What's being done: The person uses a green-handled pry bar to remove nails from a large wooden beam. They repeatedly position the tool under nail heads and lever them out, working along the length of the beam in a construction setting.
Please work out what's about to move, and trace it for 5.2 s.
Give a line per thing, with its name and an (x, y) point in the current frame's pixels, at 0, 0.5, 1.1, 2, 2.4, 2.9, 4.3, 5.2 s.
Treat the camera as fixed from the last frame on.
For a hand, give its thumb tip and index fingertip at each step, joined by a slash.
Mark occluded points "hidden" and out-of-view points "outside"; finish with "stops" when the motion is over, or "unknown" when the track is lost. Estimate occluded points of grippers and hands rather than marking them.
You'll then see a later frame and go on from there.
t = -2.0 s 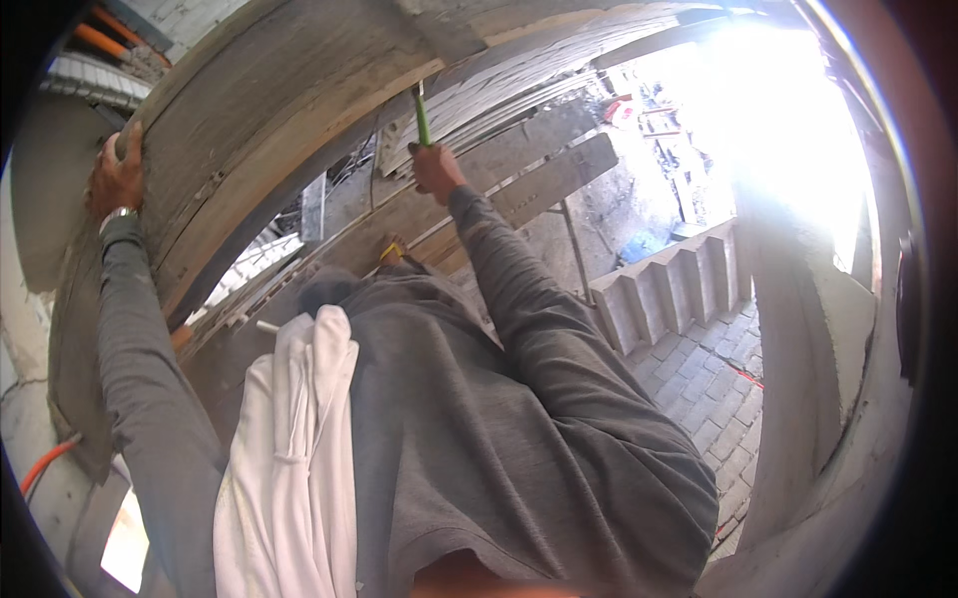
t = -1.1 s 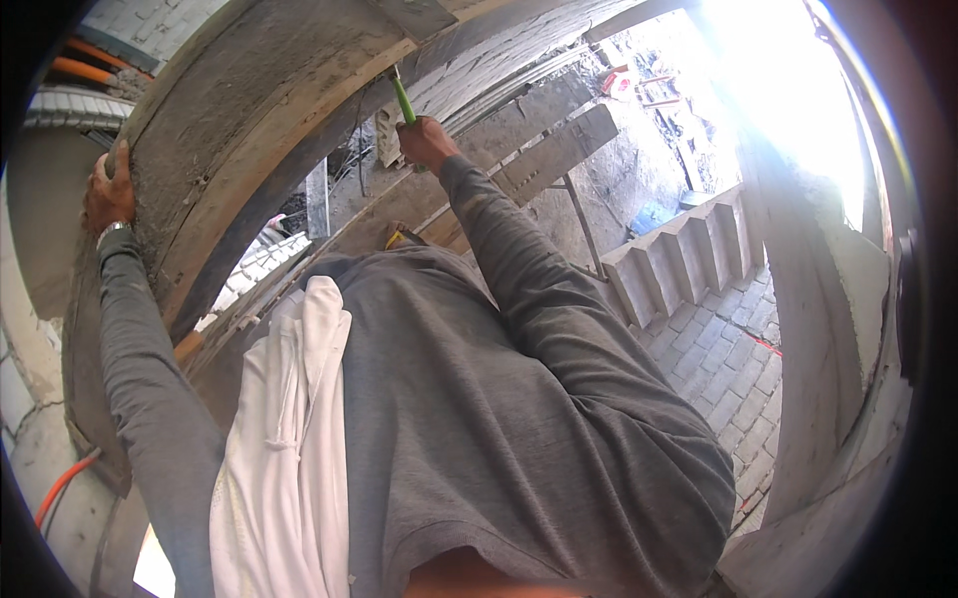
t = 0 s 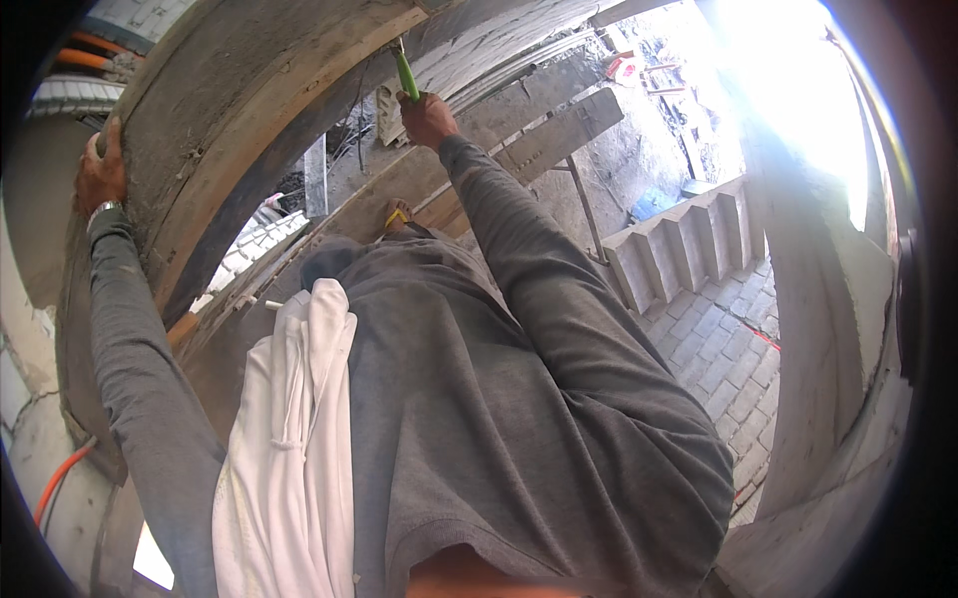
green-handled pincers: (407, 76) (418, 91) (414, 76) (396, 77) (404, 76) (443, 67) (401, 69) (375, 137)
right hand: (395, 100)/(406, 110) (413, 111)/(423, 110) (414, 97)/(428, 75) (388, 108)/(411, 107) (399, 107)/(418, 97) (417, 81)/(419, 86) (384, 101)/(399, 97) (362, 145)/(362, 152)

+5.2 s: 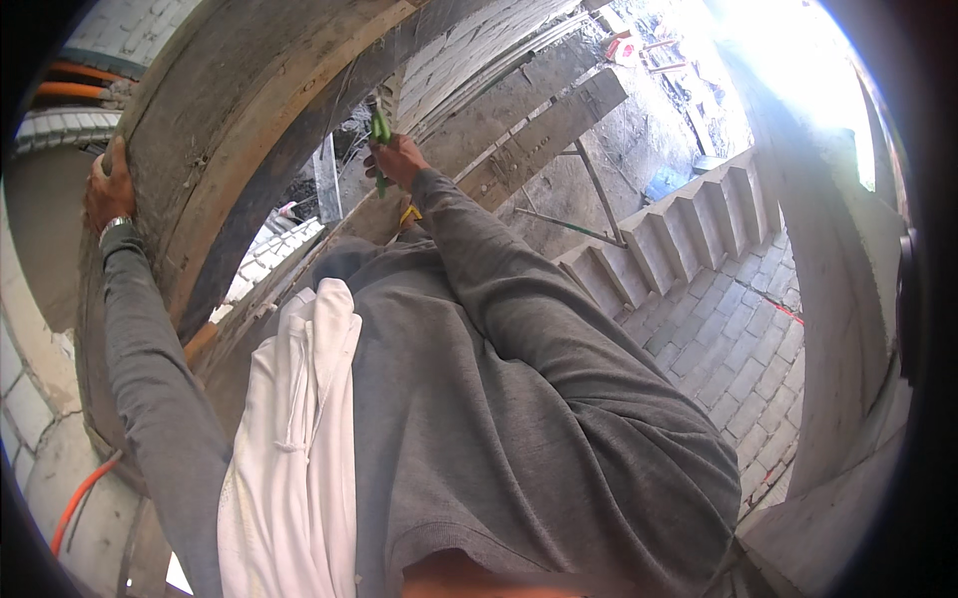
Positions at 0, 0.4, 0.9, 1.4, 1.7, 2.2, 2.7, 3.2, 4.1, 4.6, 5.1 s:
green-handled pincers: (380, 135) (401, 70) (389, 63) (387, 66) (400, 68) (407, 71) (426, 60) (409, 91) (422, 87) (429, 87) (400, 87)
right hand: (367, 143)/(369, 150) (394, 95)/(402, 85) (370, 94)/(395, 78) (365, 90)/(361, 102) (393, 111)/(398, 111) (396, 111)/(403, 110) (440, 90)/(448, 86) (413, 135)/(420, 134) (436, 112)/(445, 106) (429, 120)/(443, 110) (410, 108)/(419, 100)

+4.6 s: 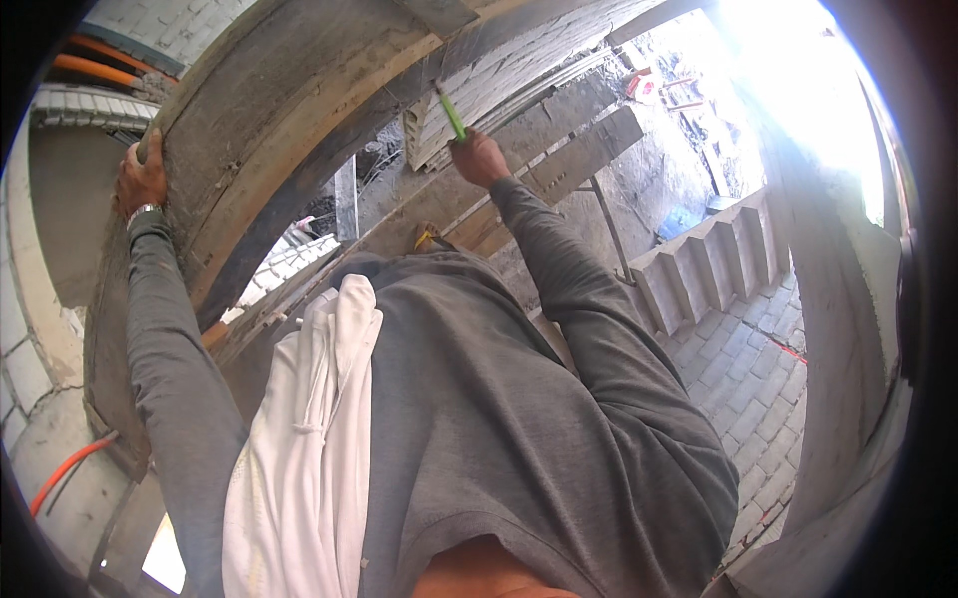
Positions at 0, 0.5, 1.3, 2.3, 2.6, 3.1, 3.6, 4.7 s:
green-handled pincers: (452, 117) (425, 115) (418, 110) (414, 119) (412, 122) (416, 118) stops
right hand: (450, 149)/(464, 140) (433, 135)/(442, 128) (426, 133)/(433, 119) (411, 135)/(427, 144) (408, 139)/(423, 162) (411, 138)/(426, 147) (416, 134)/(429, 136) (416, 135)/(430, 135)

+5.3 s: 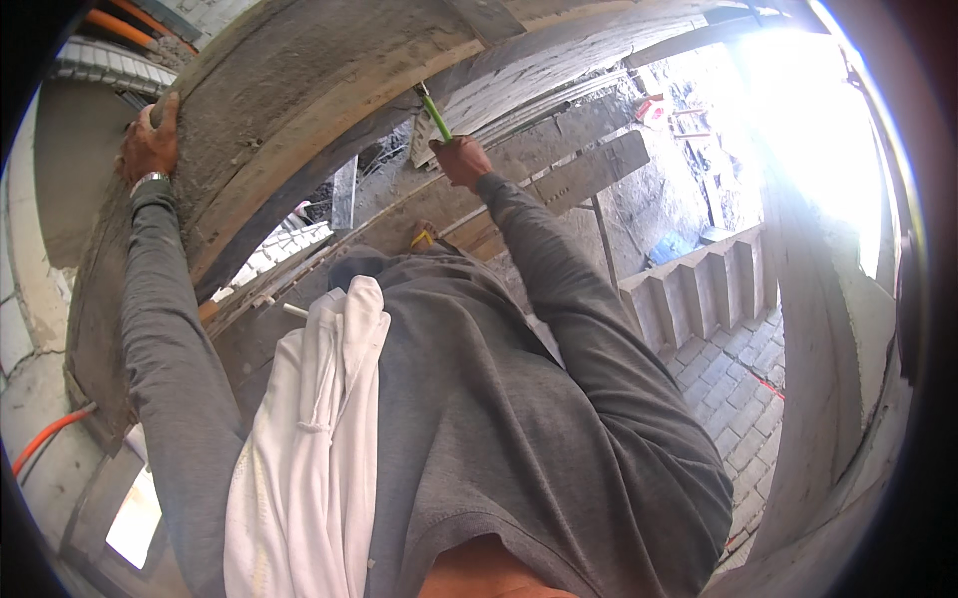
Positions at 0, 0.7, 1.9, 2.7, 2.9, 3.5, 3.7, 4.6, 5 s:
green-handled pincers: (437, 118) (450, 112) (470, 98) (458, 121) (574, 123) (447, 129) (420, 138) (420, 130) (419, 130)
right hand: (430, 148)/(444, 148) (469, 146)/(470, 141) (475, 130)/(478, 135) (481, 159)/(485, 162) (560, 156)/(566, 158) (434, 149)/(431, 165) (413, 154)/(406, 163) (413, 139)/(396, 144) (412, 134)/(407, 155)

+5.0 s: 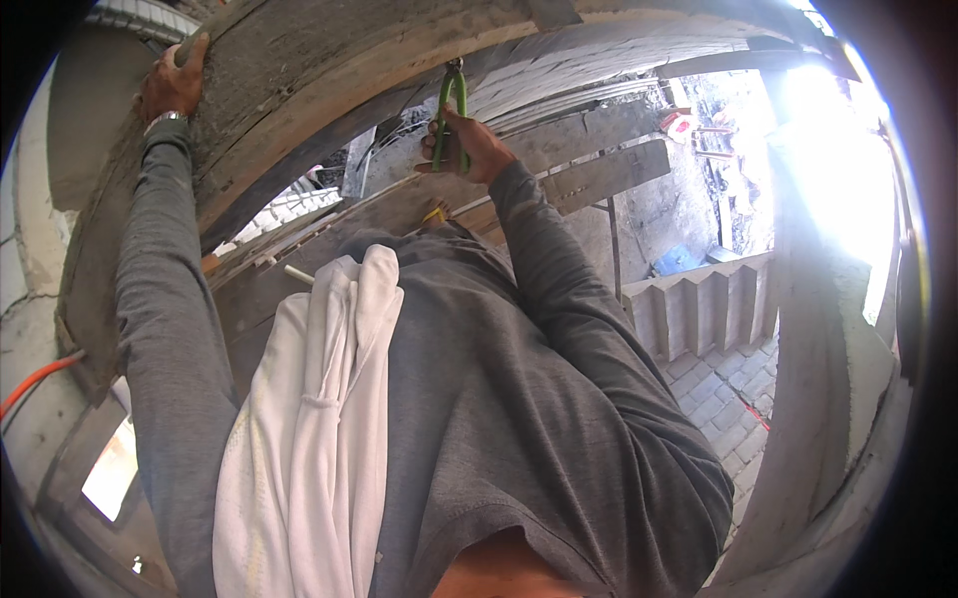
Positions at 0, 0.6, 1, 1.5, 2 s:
green-handled pincers: (452, 105) (454, 103) (492, 109) (546, 250) (542, 209)
left hand: (204, 43)/(172, 43) (191, 61)/(176, 49) (197, 56)/(170, 54) (211, 41)/(174, 43) (216, 39)/(178, 47)
right hand: (444, 109)/(437, 129) (431, 138)/(435, 143) (499, 138)/(508, 138) (535, 260)/(541, 273) (532, 250)/(537, 237)

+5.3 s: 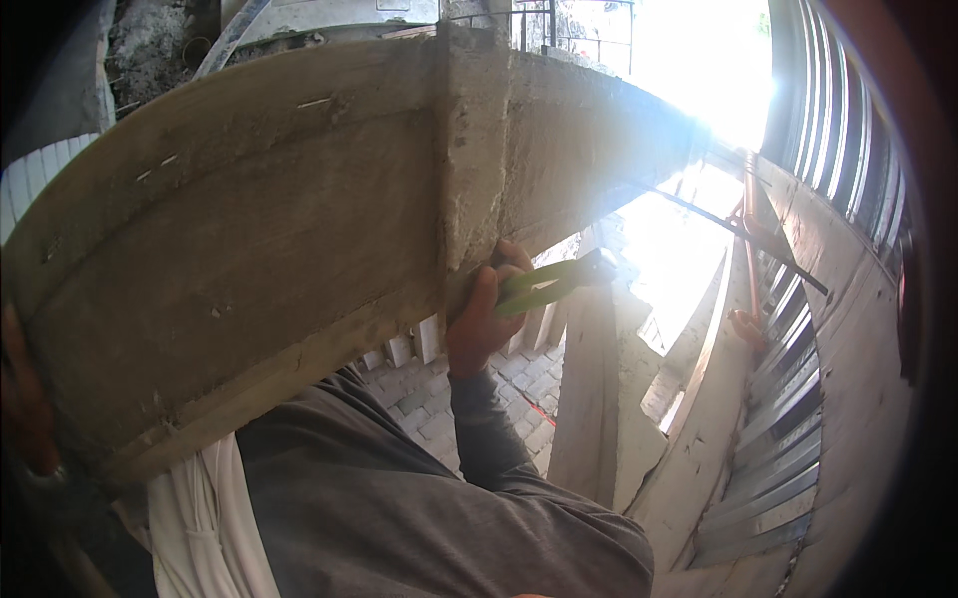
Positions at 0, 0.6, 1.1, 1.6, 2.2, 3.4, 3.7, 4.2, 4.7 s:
green-handled pincers: (539, 286) (509, 302) (540, 301) (455, 137) (376, 21) (373, 79) (371, 79) (381, 91) (401, 112)
right hand: (485, 266)/(486, 277) (470, 289)/(471, 289) (503, 288)/(501, 298) outside (403, 21)/(420, 17) (412, 37)/(381, 48) (416, 37)/(371, 49) (404, 60)/(397, 49) (422, 103)/(424, 97)

